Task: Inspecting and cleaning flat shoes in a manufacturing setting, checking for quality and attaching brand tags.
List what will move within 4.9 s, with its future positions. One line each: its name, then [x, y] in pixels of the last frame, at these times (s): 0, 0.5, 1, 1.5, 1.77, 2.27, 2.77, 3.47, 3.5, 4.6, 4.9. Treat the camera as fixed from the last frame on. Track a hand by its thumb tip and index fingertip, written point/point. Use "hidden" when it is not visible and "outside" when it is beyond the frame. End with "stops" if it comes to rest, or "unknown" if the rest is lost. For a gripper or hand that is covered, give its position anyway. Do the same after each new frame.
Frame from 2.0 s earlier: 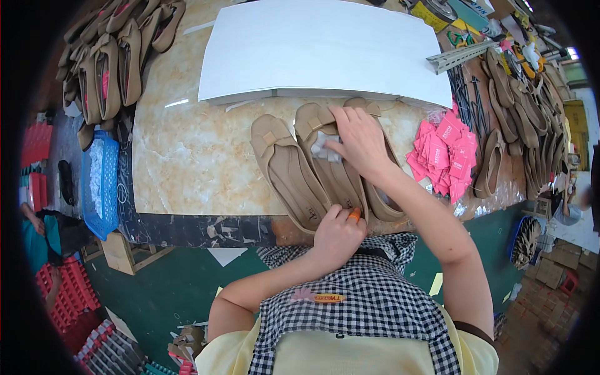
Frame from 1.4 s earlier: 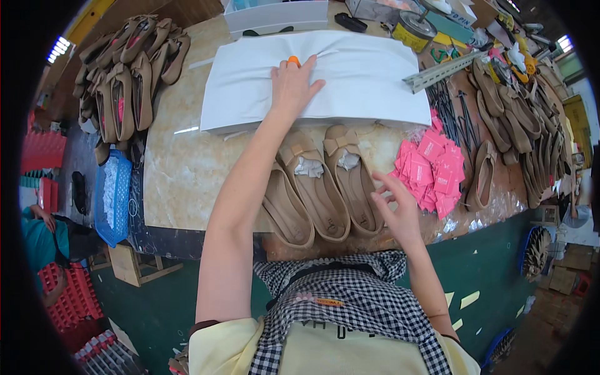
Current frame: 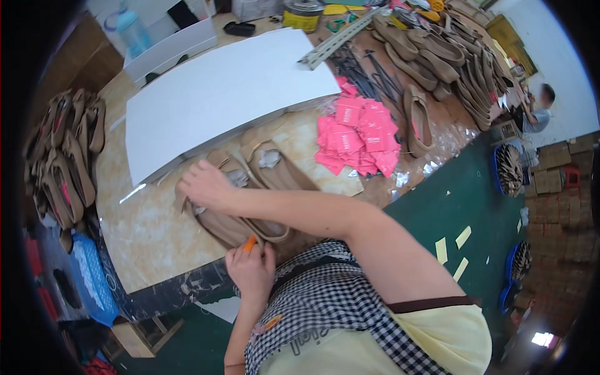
tan flat shoe with bow: [217, 223] [204, 224] [193, 201] [195, 193] [196, 193] [200, 212] [169, 262] stops
tan flat shoe with bow: [251, 199] [251, 199] [251, 199] [251, 199] [251, 199] [251, 199] [246, 201] [206, 203] [204, 204] [191, 202] [195, 223]
white stuffing paper: [236, 177] [236, 177] [236, 177] [236, 177] [236, 177] [236, 177] [233, 182] [190, 185] [188, 186] [187, 186] hidden
white stuffing paper: [199, 204] [189, 211] [177, 181] [179, 172] [183, 171] hidden hidden hidden hidden hidden hidden
black plastic shoe stick: hidden [376, 81] [352, 130] [226, 185] [213, 188] [210, 226] [169, 268] stops
black plastic shoe stick: hidden hidden hidden hidden hidden hidden [376, 66] [300, 142] [288, 142] [206, 212] [201, 220]
left hand: [266, 245]/[260, 247] [207, 244]/[196, 231] [175, 229]/[206, 204] [179, 226]/[199, 201] [184, 228]/[200, 200] [189, 239]/[212, 222] [230, 225]/[211, 210] [192, 228]/[210, 207] [191, 229]/[208, 207] [202, 247]/[202, 218] [184, 241]/[159, 230]
right hand: [193, 196]/[185, 188] [369, 94]/[372, 97] [333, 143]/[320, 141] [263, 207]/[250, 188] [243, 215]/[231, 196] [253, 214]/[238, 197] [379, 89]/[380, 87] [317, 160]/[315, 154] [313, 160]/[311, 154] [233, 228]/[221, 205] [377, 101]/[376, 99]

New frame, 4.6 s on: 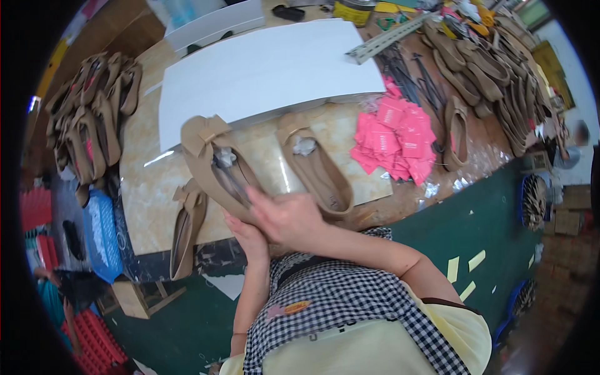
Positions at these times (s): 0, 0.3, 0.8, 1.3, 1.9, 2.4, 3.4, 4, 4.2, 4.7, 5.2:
tan flat shoe with bow: [187, 230] [187, 230] [187, 230] [187, 230] [187, 230] [91, 188] hidden hidden hidden hidden hidden
tan flat shoe with bow: [223, 173] [223, 195] [214, 209] [214, 209] [214, 209] [95, 177] hidden hidden hidden hidden hidden
tan flat shoe with bow: [315, 166] [315, 166] [295, 181] [239, 171] [271, 201] [97, 168] hidden hidden hidden hidden hidden
tan flat shoe with pink tag: [456, 133] [456, 133] [456, 133] [456, 133] [456, 133] [456, 133] [456, 133] [447, 133] [436, 134] [441, 116] [325, 129]
tan flat shoe with pink tag: hidden hidden hidden hidden hidden hidden hidden [519, 99] [518, 101] [462, 113] [427, 101]
stack of nested tan shoes: [514, 127] [514, 127] [514, 127] [514, 127] [514, 127] [514, 127] [514, 127] [505, 110] [508, 110] [476, 139] [475, 132]
black plastic shoe stick: [236, 186] [230, 193] [219, 205] [208, 217] [208, 217] hidden hidden hidden hidden hidden hidden
black plastic shoe stick: hidden hidden [434, 81] [255, 170] [280, 208] hidden hidden hidden hidden hidden hidden
left hand: [225, 220]/[231, 191] [207, 211]/[184, 195] [274, 189]/[292, 181] [215, 201]/[231, 174] [261, 214]/[247, 195] [99, 204]/[94, 201] [390, 144]/[403, 124] [435, 164]/[449, 147] [430, 179]/[436, 168] [438, 152]/[443, 151] [352, 183]/[360, 176]
right hand: [261, 207]/[255, 182] [424, 110]/[424, 108] [439, 105]/[442, 100] [290, 199]/[280, 182] [299, 202]/[287, 183] [347, 167]/[340, 160] [450, 143]/[446, 139] [507, 142]/[520, 137] [508, 143]/[517, 138] [468, 184]/[483, 177] [440, 127]/[445, 107]

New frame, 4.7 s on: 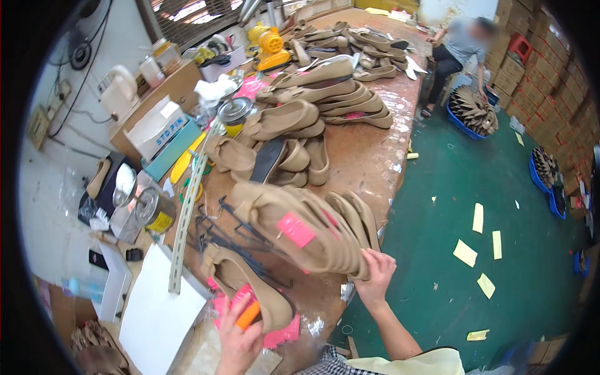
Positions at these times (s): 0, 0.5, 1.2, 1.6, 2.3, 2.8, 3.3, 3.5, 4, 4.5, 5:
tan flat shoe with pink tag: [246, 287] outside outside outside stops
tan flat shoe with pink tag: [286, 223] [241, 264] outside outside outside outside outside outside outside outside outside
tan flat shoe with pink tag: hidden hidden [211, 361] [224, 362] [201, 363] [220, 368] [229, 362] [233, 358] [218, 368] stops
stack of nested tan shoes: [319, 232] [302, 241] [299, 247] stops
white stuffing paper: hidden hidden hidden hidden outside [204, 351] [214, 359] [211, 360] [205, 361] stops
white stuffing paper: hidden hidden hidden hidden hidden hidden hidden hidden outside [192, 373] outside
left hand: [261, 327]/[263, 324] outside outside outside outside [222, 366]/[207, 352] outside/[251, 369] [253, 361]/[239, 349] outside outside/[199, 373] outside
right hand: [356, 268]/[364, 249] [276, 264]/[262, 245] [219, 365]/[219, 359] [238, 358]/[232, 350] [224, 357]/[222, 354] [217, 358]/[205, 334] [219, 352]/[205, 336] [223, 348]/[207, 330] [215, 358]/[214, 352] [206, 371]/[197, 365] [208, 372]/[192, 361]

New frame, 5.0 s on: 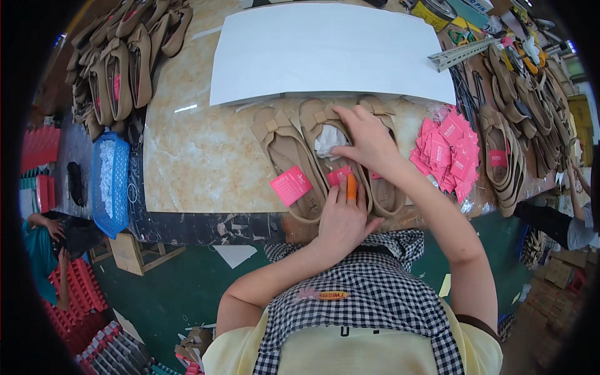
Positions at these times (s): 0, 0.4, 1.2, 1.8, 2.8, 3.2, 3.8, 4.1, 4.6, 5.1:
tan flat shoe with pink tag: [289, 167] [289, 167] [289, 167] [289, 165] [270, 169] [274, 159] [299, 144] [298, 140] [301, 145] [246, 176]
white stuffing paper: hidden [330, 50] [308, 194] [284, 171] [256, 148] [260, 132] [290, 114] [290, 111] [290, 117] hidden
black plastic shoe stick: hidden hidden hidden hidden [464, 80] [492, 128] [449, 172] [365, 162] [336, 139] [249, 180]
left hand: [377, 220]/[358, 187] [345, 46]/[326, 24] [301, 153]/[286, 118] [331, 216]/[315, 193] [257, 190]/[257, 175] [228, 178]/[286, 165] [263, 166]/[311, 156] [266, 164]/[294, 147] [276, 183]/[298, 149] [223, 184]/[244, 182]
right hand: [333, 144]/[333, 115] [354, 160]/[349, 127] [313, 201]/[290, 160] [293, 171]/[290, 163] [459, 90]/[460, 89] [479, 139]/[482, 121] [436, 176]/[430, 176] [380, 190]/[376, 165] [347, 170]/[338, 153] [458, 132]/[456, 116]

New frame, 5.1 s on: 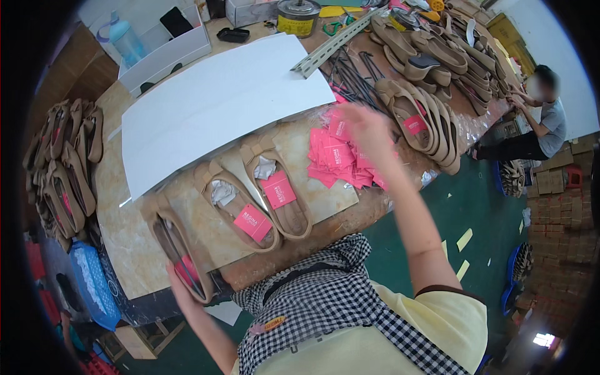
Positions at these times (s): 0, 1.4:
tan flat shoe with pink tag: [238, 207] [214, 210]
white stuffing paper: [222, 192] [200, 187]
black plastic shoe stick: [178, 251] [168, 260]
left hand: [166, 260]/[185, 251] [208, 245]/[227, 214]
right hand: [349, 124]/[340, 110] [233, 223]/[225, 199]

